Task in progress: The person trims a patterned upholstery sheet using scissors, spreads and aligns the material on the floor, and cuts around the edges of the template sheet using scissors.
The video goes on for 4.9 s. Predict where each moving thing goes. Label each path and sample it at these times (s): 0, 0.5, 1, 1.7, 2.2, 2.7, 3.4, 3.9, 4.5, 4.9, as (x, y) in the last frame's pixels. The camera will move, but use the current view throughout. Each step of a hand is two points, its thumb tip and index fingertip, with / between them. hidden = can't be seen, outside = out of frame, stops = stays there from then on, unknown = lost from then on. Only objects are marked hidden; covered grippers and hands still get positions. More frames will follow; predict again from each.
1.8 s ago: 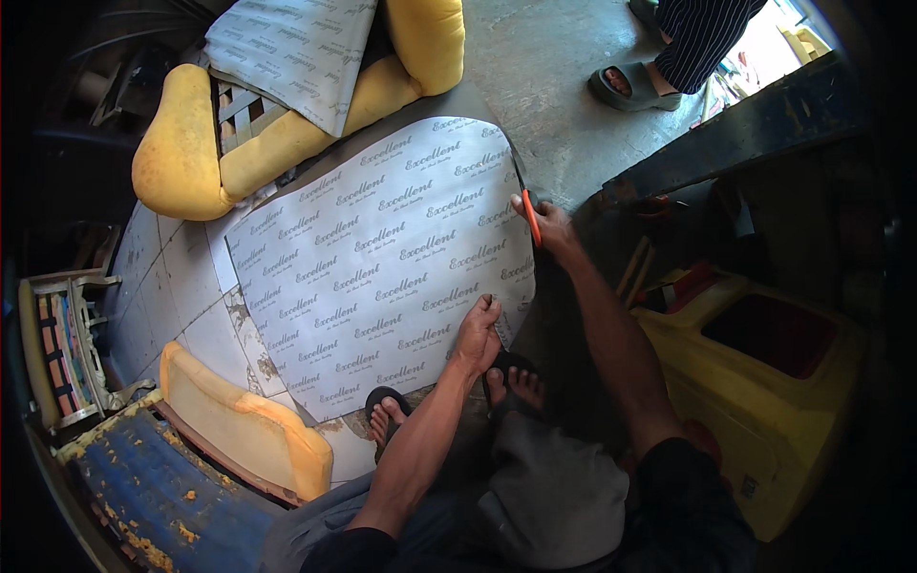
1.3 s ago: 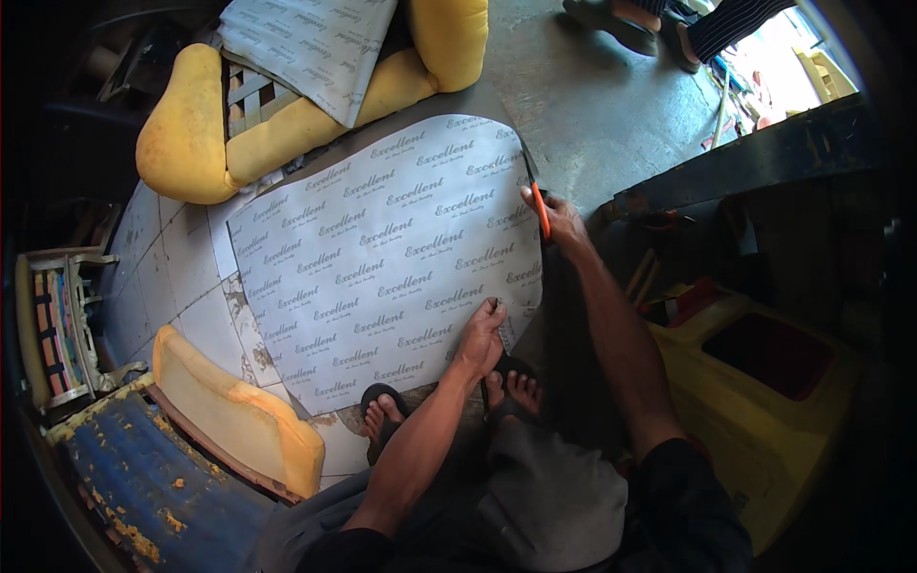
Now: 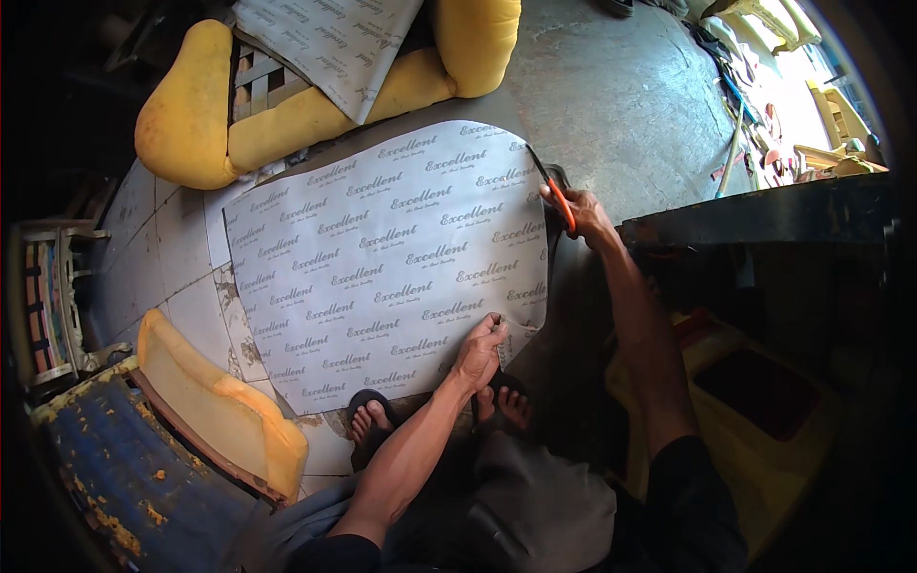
orange-handled scissors: (555, 191) (558, 176) (563, 164) (564, 156) (583, 138) (606, 150) stops
white printed template sheet: (393, 264) (392, 264) (390, 264) (392, 258) (393, 259) (384, 271) (391, 250) (343, 286) (372, 295) (368, 297)
dark brown upholstery sheet: (473, 110) (473, 110) (473, 110) (473, 110) (473, 110) (442, 113) (506, 107) (536, 208) (472, 246) (463, 238)
narrow fabric offcut strip: (559, 179) (559, 179) (559, 179) (559, 179) (559, 179) (574, 189) hidden hidden (581, 288) (581, 288)
left hand: (505, 321)/(509, 315) (507, 322)/(513, 316) (507, 324)/(511, 318) (507, 324)/(513, 316) (491, 319)/(493, 317) (258, 347)/(248, 352) (256, 310)/(255, 297) (169, 235)/(175, 212) (312, 311)/(294, 293) (281, 346)/(276, 349)
right hand: (541, 184)/(554, 205) (546, 173)/(565, 190) (552, 161)/(573, 180) (555, 158)/(577, 172) (577, 156)/(602, 157) (526, 167)/(546, 163) (550, 171)/(545, 169) (618, 324)/(614, 309) (512, 396)/(513, 390) (514, 371)/(538, 375)

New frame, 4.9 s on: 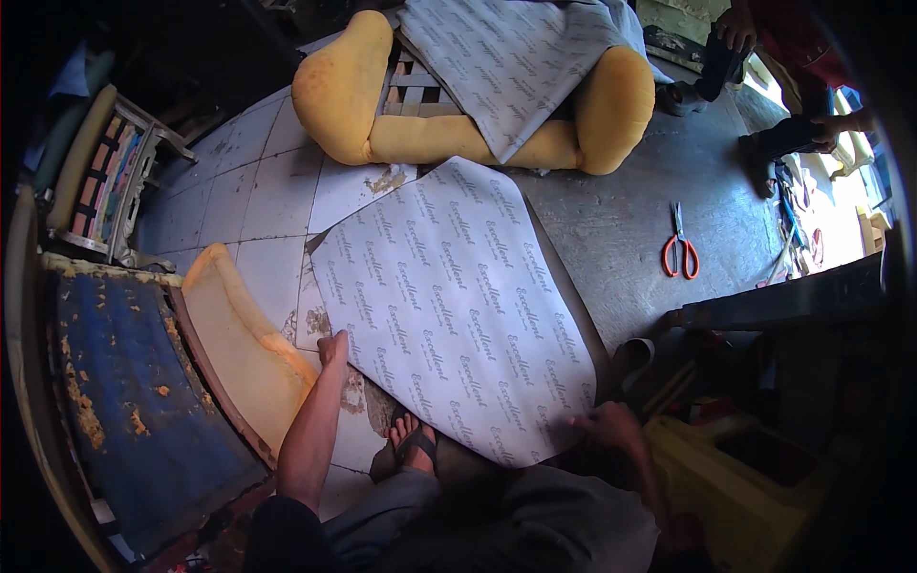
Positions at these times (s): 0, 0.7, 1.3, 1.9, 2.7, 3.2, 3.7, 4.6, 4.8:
white printed template sheet: (458, 308) (431, 308) (458, 312) (456, 318) (456, 319) (460, 323) (460, 322) (454, 327) (453, 323)
dark brown upholstery sheet: (565, 279) (560, 299) (576, 289) (574, 294) (577, 297) (584, 307) (581, 291) (577, 298) (576, 305)
left hand: (345, 329)/(335, 331) (321, 312)/(314, 293) (352, 362)/(357, 355) (360, 397)/(373, 397) (370, 423)/(357, 417) (374, 418)/(363, 415) (372, 406)/(365, 409) (368, 401)/(361, 407) (360, 396)/(358, 403)
right hand: (571, 406)/(586, 417) (525, 240)/(520, 231) (567, 318)/(570, 309) (568, 335)/(568, 326) (575, 344)/(595, 323) (575, 341)/(592, 335) (571, 330)/(582, 329) (565, 335)/(579, 335) (566, 348)/(578, 344)

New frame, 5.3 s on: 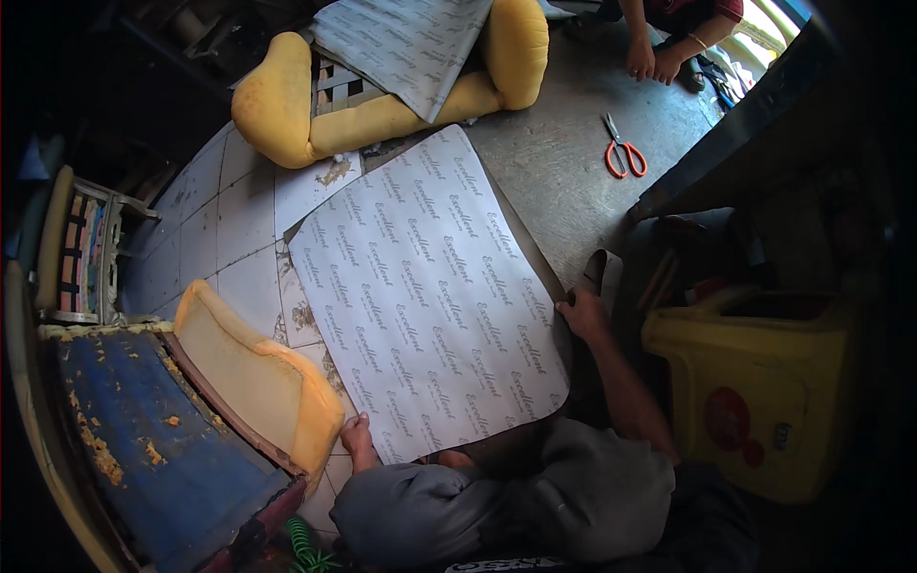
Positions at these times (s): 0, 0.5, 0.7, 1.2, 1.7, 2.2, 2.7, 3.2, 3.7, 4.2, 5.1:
orange-handled scissors: (620, 148) (620, 148) (620, 148) (620, 148) (620, 177) (603, 198) (620, 195) (607, 423) (579, 446) stops
left hand: (362, 408)/(365, 411) (367, 412)/(366, 416) (370, 409)/(358, 406) (510, 417)/(523, 399) (518, 422)/(530, 401) (534, 418)/(547, 395) (544, 388)/(553, 368) (552, 398)/(565, 370) (542, 414)/(562, 378) (533, 404)/(556, 382) (563, 347)/(574, 344)
right hand: (559, 302)/(572, 291) (575, 318)/(583, 308) (593, 312)/(598, 305) (591, 171)/(601, 159) (601, 174)/(611, 169) (601, 198)/(602, 187) (614, 192)/(619, 180) (594, 417)/(608, 416) (567, 445)/(579, 451) (561, 443)/(557, 449) (564, 437)/(559, 449)

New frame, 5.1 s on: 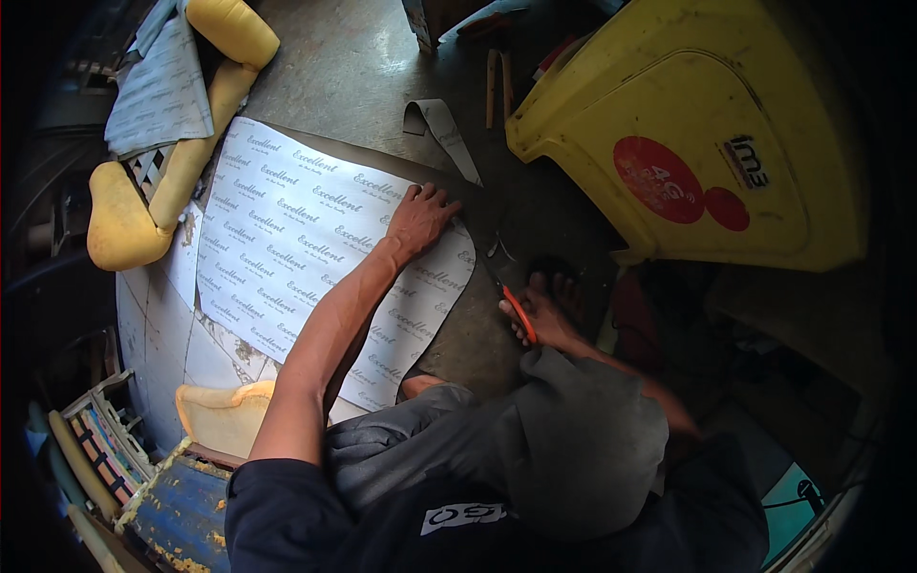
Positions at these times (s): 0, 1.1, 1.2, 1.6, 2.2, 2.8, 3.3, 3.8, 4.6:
orange-handled scissors: (509, 297) (502, 298) (500, 295) (494, 299) (490, 298) (490, 293) (493, 292) (497, 284) (496, 263)
left hand: (443, 212)/(455, 201) (443, 214)/(453, 202) (444, 214)/(452, 202) (444, 235)/(451, 216) (441, 230)/(434, 202) (442, 228)/(430, 195) (442, 228)/(430, 195) (441, 228)/(430, 196) (443, 225)/(422, 188)
right hand: (506, 295)/(514, 309) (496, 308)/(512, 306) (493, 306)/(511, 305) (482, 301)/(491, 311) (482, 301)/(500, 307) (480, 290)/(490, 303) (483, 292)/(496, 305) (487, 288)/(501, 296) (487, 266)/(498, 273)

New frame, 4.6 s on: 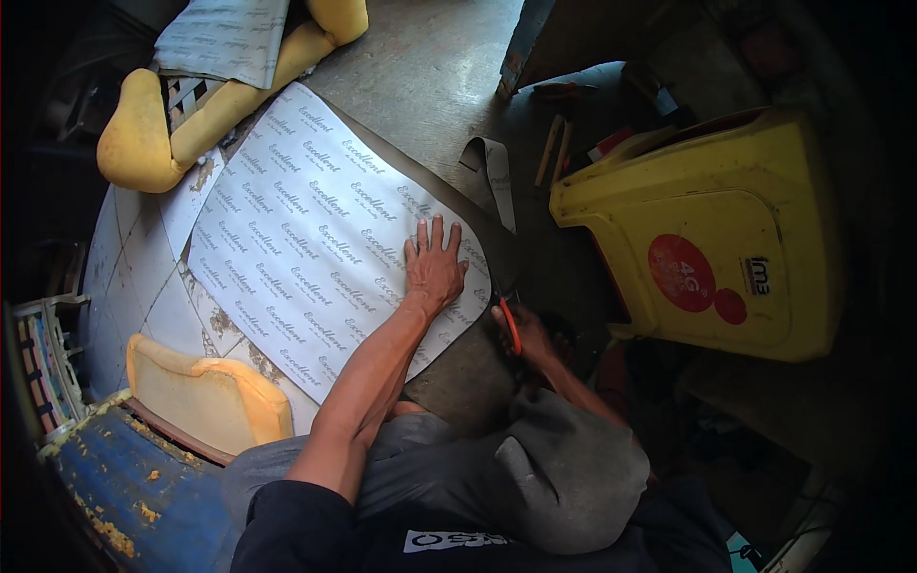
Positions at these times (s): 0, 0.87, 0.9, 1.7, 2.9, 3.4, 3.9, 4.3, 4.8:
orange-handled scissors: (506, 308) (505, 294) (503, 292) (503, 285) (499, 265) (500, 261) (499, 259) (497, 251) (505, 239)
left hand: (464, 260)/(455, 219) (466, 263)/(448, 213) (466, 264)/(448, 213) (465, 263)/(447, 212) (465, 263)/(447, 212) (464, 262)/(433, 204) stops
right hand: (495, 309)/(500, 318) (494, 293)/(500, 305) (495, 293)/(499, 304) (492, 285)/(501, 299) (489, 270)/(498, 264) (489, 267)/(501, 257) (489, 263)/(499, 253) (487, 257)/(499, 244) (495, 249)/(503, 226)

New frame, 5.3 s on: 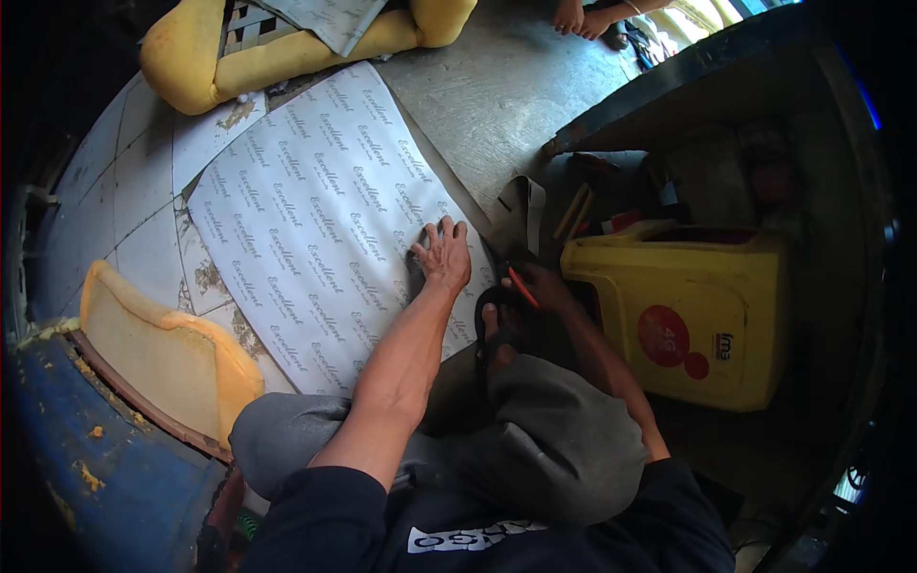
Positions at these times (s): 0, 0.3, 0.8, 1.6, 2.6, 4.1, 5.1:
orange-handled scissors: (512, 274) (507, 273) (496, 266) (492, 252) (486, 242) (464, 216) (445, 197)
left hand: (462, 259)/(456, 220) (459, 251)/(437, 198) (430, 205)/(411, 172) (424, 191)/(406, 161) unknown
right hand: (504, 280)/(512, 268) (500, 274)/(508, 268) (489, 270)/(504, 271) (485, 258)/(496, 260) (477, 246)/(490, 252) (455, 220)/(476, 231) (434, 195)/(454, 215)

